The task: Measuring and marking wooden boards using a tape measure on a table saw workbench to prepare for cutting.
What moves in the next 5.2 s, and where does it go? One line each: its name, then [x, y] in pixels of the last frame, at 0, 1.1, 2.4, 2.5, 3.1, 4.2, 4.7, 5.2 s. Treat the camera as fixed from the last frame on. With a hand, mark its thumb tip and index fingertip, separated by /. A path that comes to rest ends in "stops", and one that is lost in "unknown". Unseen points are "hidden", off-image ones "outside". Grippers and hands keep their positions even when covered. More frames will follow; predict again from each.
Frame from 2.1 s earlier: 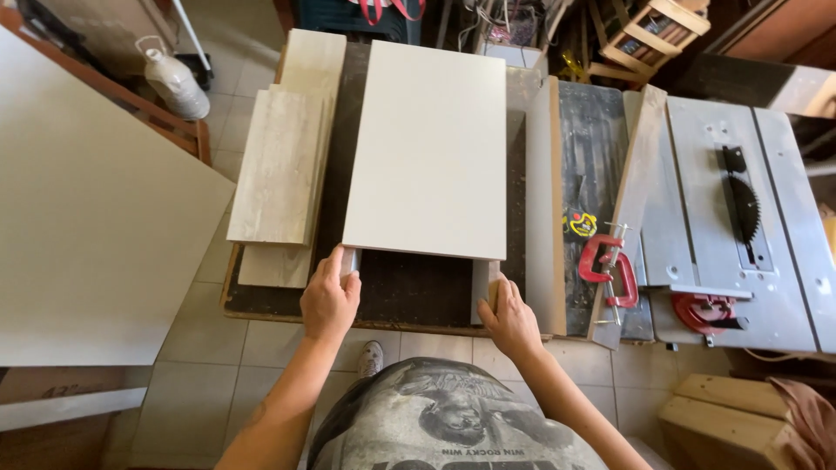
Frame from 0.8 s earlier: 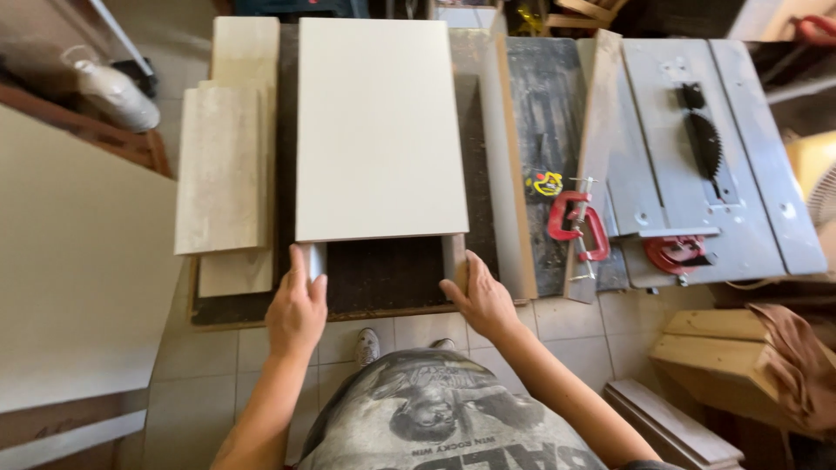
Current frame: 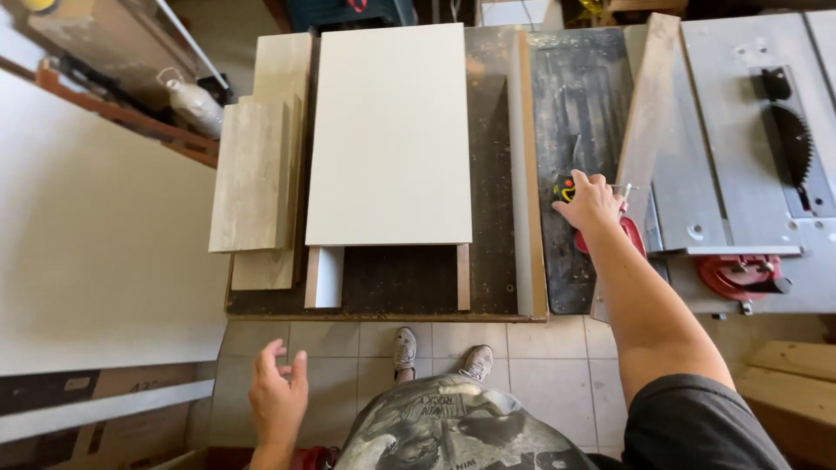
yellow and black tape measure: [568, 191] [452, 377] [501, 301] [500, 302] [504, 291] [513, 265] [523, 240] [535, 237]
left hand: [302, 356]/[281, 344] [440, 389]/[423, 374] [319, 289]/[312, 292] [318, 290]/[311, 291] [304, 279]/[299, 281] [292, 280]/[276, 259] [327, 280]/[320, 250] [325, 276]/[321, 249]
right hand: [555, 203]/[575, 174] [430, 408]/[440, 373] [486, 316]/[513, 296] [486, 317]/[512, 296] [503, 306]/[515, 290] [514, 261]/[516, 262] [521, 241]/[523, 243] [526, 238]/[528, 244]

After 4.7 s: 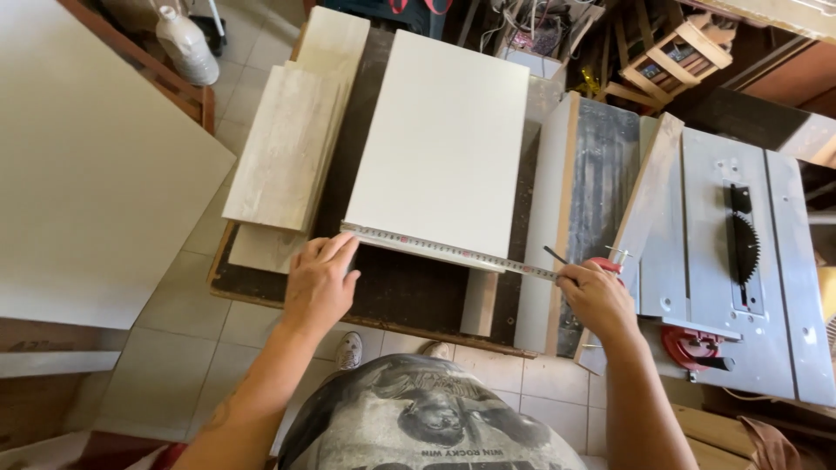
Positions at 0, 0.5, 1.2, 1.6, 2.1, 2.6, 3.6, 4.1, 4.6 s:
yellow and black tape measure: [572, 281] [573, 281] [573, 281] [576, 312] [468, 350] [405, 366] [567, 266] [562, 266] [567, 295]
left hand: [355, 275]/[356, 243] [355, 271]/[357, 242] [355, 272]/[357, 240] [376, 271]/[374, 242] [484, 325]/[475, 327] [427, 329]/[422, 348] [570, 240]/[566, 252] [564, 239]/[563, 253] [571, 270]/[571, 281]
right hand: [559, 280]/[554, 282] [563, 278]/[558, 283] [565, 278]/[558, 284] [566, 283]/[555, 286] [474, 315]/[459, 312] [521, 300]/[550, 286] [568, 330]/[561, 323] [561, 329]/[555, 324] [556, 331]/[553, 322]

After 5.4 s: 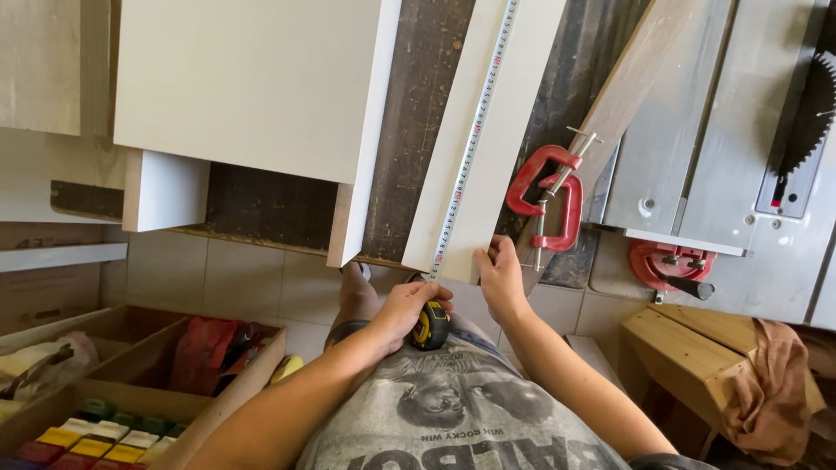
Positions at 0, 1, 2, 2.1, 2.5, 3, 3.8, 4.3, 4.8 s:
yellow and black tape measure: [430, 326] [438, 322] [424, 372] [419, 374] [409, 379] [418, 389] [424, 383] [372, 377] [332, 318]
long narrow white board: [486, 117] [488, 119] [468, 134] stops
left hand: [438, 286]/[450, 294] [456, 275]/[468, 292] [449, 332]/[437, 342] [443, 332]/[436, 336] [435, 338]/[423, 351] [445, 342]/[434, 350] [452, 341]/[450, 342] [398, 359]/[399, 350] [269, 308]/[281, 264]
right hand: [480, 250]/[485, 238] [467, 265]/[486, 248] [512, 358]/[494, 351] [509, 361]/[490, 353] [494, 358]/[476, 352] [512, 372]/[491, 365] [482, 359]/[469, 339] [400, 340]/[365, 300] [317, 317]/[306, 278]

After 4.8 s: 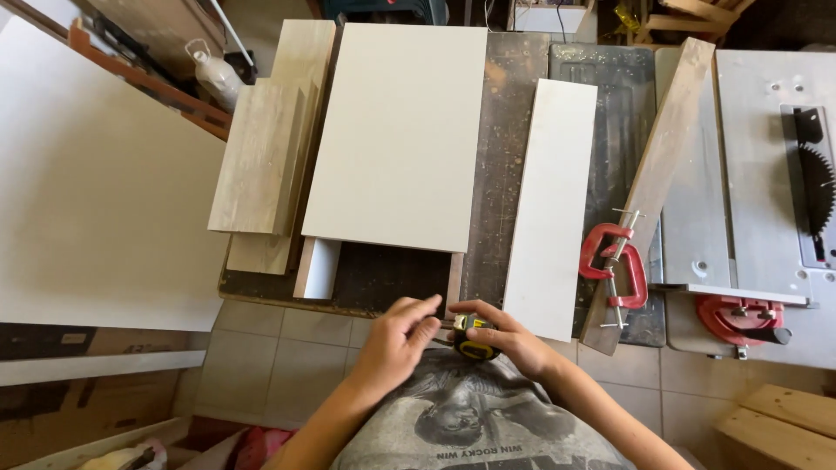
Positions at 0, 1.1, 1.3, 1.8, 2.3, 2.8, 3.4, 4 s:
yellow and black tape measure: [475, 338] [533, 317] [541, 325] [565, 332] [556, 341] [522, 369] [463, 361] [429, 346]
left hand: [439, 321]/[438, 295] [446, 331]/[431, 276] [458, 325]/[453, 285] [497, 336]/[498, 323] [508, 345]/[507, 331] [507, 369]/[493, 358] [451, 368]/[430, 360] [418, 353]/[403, 348]
right hand: [468, 333]/[450, 311] [521, 314]/[516, 306] [529, 319]/[524, 316] [560, 334]/[551, 315] [550, 350]/[539, 321] [513, 400]/[492, 351] [448, 381]/[444, 358] [410, 366]/[419, 341]

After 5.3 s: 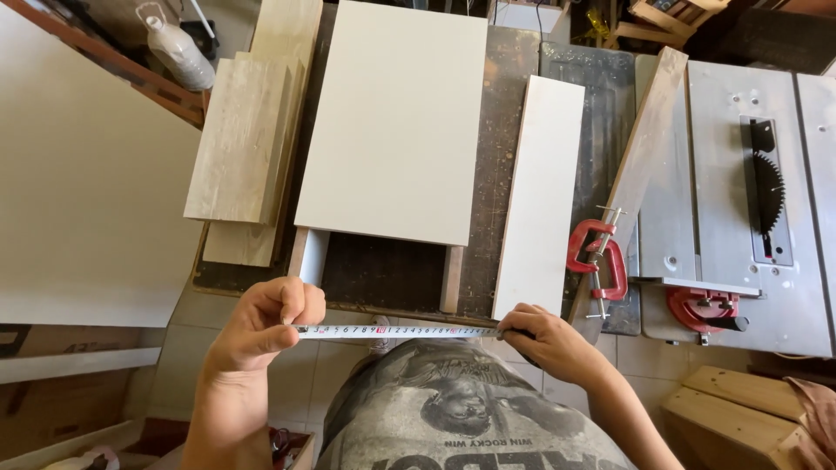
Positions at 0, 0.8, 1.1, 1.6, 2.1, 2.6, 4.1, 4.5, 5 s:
yellow and black tape measure: [517, 336] [529, 339] [511, 340] [535, 322] [519, 315] [510, 304] [506, 301] stops
left hand: [297, 336]/[281, 326] [284, 299]/[267, 296] [278, 285]/[263, 289] [335, 309]/[341, 306] [378, 284]/[385, 306] [370, 281]/[375, 303] stops
right hand: [504, 335]/[499, 338] [511, 336]/[505, 345] [501, 340]/[496, 346] [525, 319]/[526, 330] [505, 315]/[508, 327] [494, 302]/[499, 316] stops

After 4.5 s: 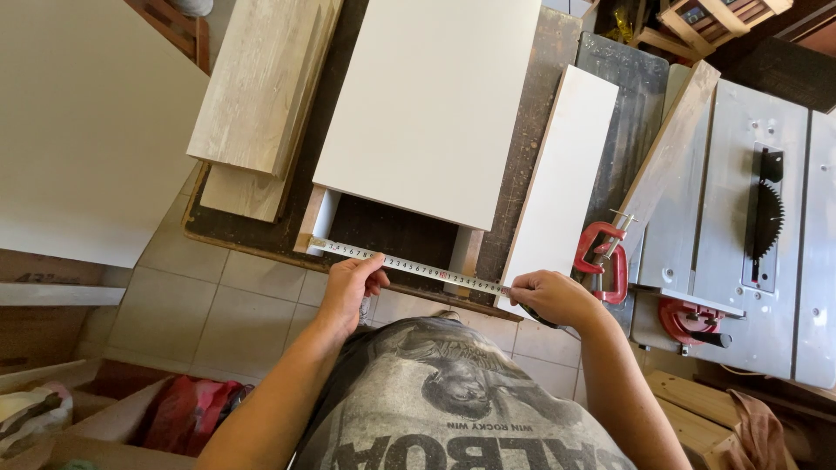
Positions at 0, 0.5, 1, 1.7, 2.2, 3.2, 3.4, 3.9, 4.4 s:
yellow and black tape measure: [524, 296] [521, 297] [522, 308] [543, 340] [568, 352] [643, 385] [644, 383] [643, 375] [651, 338]
long narrow white board: [560, 189] [560, 189] [560, 189] [560, 189] [560, 189] [571, 196] [569, 195] [546, 179] [551, 177]
left hand: [383, 254]/[384, 278] [385, 255]/[386, 280] [411, 266]/[410, 294] [501, 318]/[495, 311] [534, 331]/[525, 329] [582, 278]/[565, 217] [577, 274]/[556, 218] [554, 256]/[528, 205] [668, 343]/[625, 311]
right hand: [512, 293]/[509, 310] [509, 293]/[508, 309] [500, 305]/[494, 306] [511, 310]/[505, 325] [531, 328]/[522, 335] [615, 357]/[599, 351] [619, 355]/[602, 349] [614, 346]/[598, 342] [640, 322]/[612, 303]

